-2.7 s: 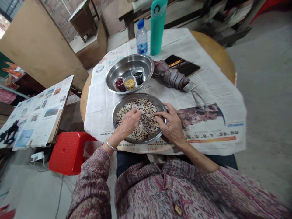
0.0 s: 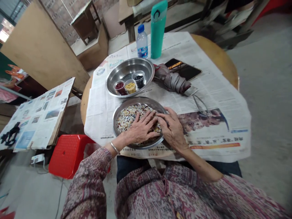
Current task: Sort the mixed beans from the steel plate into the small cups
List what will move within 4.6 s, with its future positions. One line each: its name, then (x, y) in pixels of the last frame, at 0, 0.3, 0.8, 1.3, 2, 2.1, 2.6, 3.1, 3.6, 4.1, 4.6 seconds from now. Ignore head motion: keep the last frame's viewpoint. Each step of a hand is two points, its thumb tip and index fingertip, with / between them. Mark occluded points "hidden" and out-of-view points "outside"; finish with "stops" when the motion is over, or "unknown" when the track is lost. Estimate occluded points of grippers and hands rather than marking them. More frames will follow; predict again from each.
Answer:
left hand: (159, 134)/(159, 117) (145, 124)/(140, 108) (157, 130)/(157, 114) (141, 110)/(141, 111) (138, 78)/(138, 76) (138, 78)/(139, 77) (138, 77)/(138, 78) (144, 115)/(144, 120) (127, 115)/(129, 114) (140, 130)/(142, 130) (138, 119)/(143, 119)

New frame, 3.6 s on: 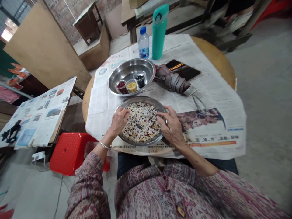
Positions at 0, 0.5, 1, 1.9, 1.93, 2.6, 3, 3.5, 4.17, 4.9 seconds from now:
left hand: (128, 114)/(130, 113) (140, 128)/(143, 128) (139, 117)/(144, 118) (148, 112)/(142, 104) (150, 114)/(144, 104) (149, 137)/(149, 122) (149, 123)/(149, 109) (157, 135)/(157, 118) (155, 137)/(156, 119) (154, 139)/(154, 120)

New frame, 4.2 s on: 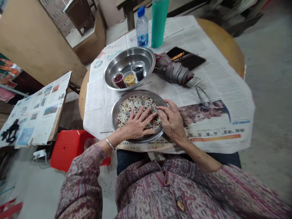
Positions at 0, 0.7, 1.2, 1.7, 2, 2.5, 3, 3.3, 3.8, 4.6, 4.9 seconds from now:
mixed beans and grains: (139, 116) (139, 116) (139, 117) (139, 117) (139, 117) (139, 117) (139, 117) (138, 117) (139, 118) (137, 120) (135, 120)
left hand: (154, 132)/(155, 113) (153, 135)/(154, 115) (143, 122)/(138, 106) (155, 122)/(154, 105) (141, 119)/(135, 105) (154, 123)/(153, 106) (147, 138)/(145, 116) (155, 122)/(154, 106) (139, 123)/(141, 120) (121, 116)/(122, 118) (119, 115)/(119, 110)
right hand: (160, 111)/(155, 109) (160, 111)/(155, 109) (160, 111)/(155, 109) (160, 111)/(155, 109) (160, 111)/(155, 109) (160, 111)/(155, 109) (159, 111)/(154, 109) (159, 111)/(154, 109) (159, 111)/(154, 109) (157, 115)/(155, 111) (144, 135)/(136, 133)

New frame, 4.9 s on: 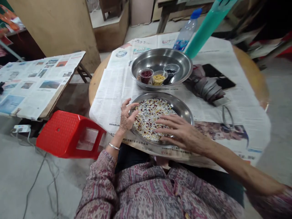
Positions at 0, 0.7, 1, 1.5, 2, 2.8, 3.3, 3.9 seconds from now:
right hand: (161, 136)/(153, 133) (148, 118)/(142, 110) (157, 123)/(156, 120) (148, 114)/(147, 114) (139, 125)/(137, 125) (142, 128)/(140, 127) (153, 113)/(151, 115) (149, 72)/(148, 73)

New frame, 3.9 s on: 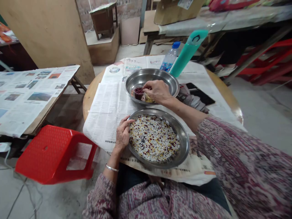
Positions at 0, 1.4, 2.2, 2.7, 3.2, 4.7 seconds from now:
right hand: (143, 89)/(142, 90) (145, 137)/(142, 138) (159, 129)/(153, 131) (149, 141)/(146, 145) (151, 136)/(146, 136) (138, 145)/(134, 145)

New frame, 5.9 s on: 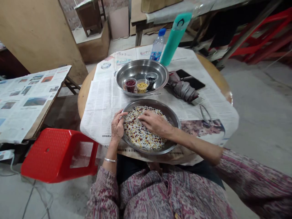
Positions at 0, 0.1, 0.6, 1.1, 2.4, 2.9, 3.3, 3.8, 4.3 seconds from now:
right hand: (142, 122)/(138, 121) (140, 131)/(138, 133) (146, 112)/(144, 114) (138, 86)/(138, 86) (145, 122)/(141, 124) (139, 133)/(138, 136) (144, 139)/(140, 142) (134, 114)/(131, 112) (140, 125)/(137, 126)

